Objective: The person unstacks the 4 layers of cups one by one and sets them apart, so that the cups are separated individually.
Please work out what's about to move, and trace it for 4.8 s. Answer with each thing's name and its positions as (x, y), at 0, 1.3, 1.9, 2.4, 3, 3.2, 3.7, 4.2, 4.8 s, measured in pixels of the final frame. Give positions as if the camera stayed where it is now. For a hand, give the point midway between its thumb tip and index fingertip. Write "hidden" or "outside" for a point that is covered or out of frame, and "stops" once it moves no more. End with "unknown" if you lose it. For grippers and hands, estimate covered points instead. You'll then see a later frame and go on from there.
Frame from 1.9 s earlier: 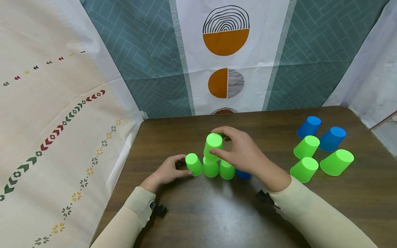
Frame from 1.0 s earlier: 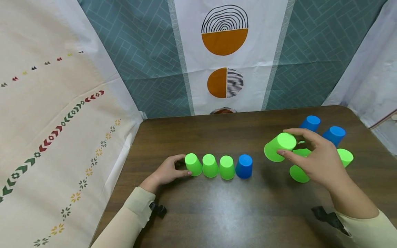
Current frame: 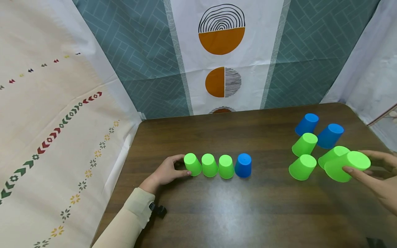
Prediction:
green plastic cup: (346, 166) (333, 174) stops
blue plastic cup: (243, 165) (243, 165) (243, 165) (243, 165) (242, 164) (243, 164) (246, 156) (260, 137) (283, 166)
right hand: (350, 158) (336, 171) (324, 153) (259, 155) (239, 159) (240, 159) (245, 152) (261, 134) (284, 162)

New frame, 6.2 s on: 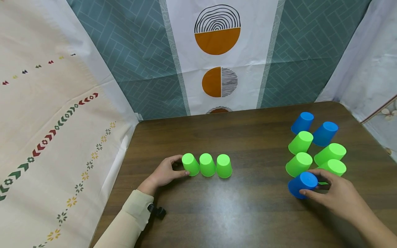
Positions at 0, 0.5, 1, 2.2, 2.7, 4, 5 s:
green plastic cup: (224, 166) (224, 166) (224, 166) (223, 165) (241, 159) (257, 158) (257, 158)
right hand: (303, 184) (307, 179) (267, 164) (220, 164) (240, 156) (257, 154) (209, 157)

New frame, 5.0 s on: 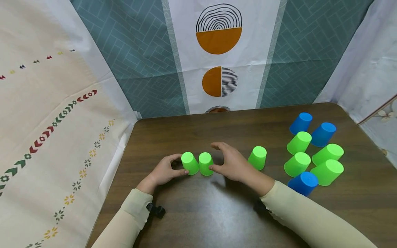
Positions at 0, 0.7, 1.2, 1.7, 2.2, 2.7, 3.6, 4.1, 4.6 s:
green plastic cup: (206, 164) (206, 163) (213, 162) (236, 168) (258, 181) (263, 186) stops
right hand: (209, 156) (202, 163) (210, 162) (234, 167) (256, 179) (261, 184) stops

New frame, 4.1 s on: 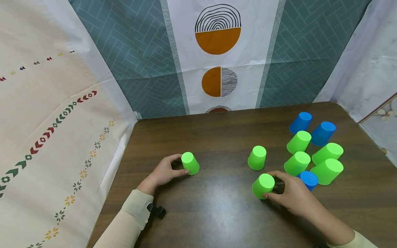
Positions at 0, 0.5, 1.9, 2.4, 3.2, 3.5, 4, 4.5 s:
green plastic cup: (190, 163) (190, 163) (232, 172) (240, 179) stops
left hand: (187, 167) (186, 166) (228, 175) (237, 182) stops

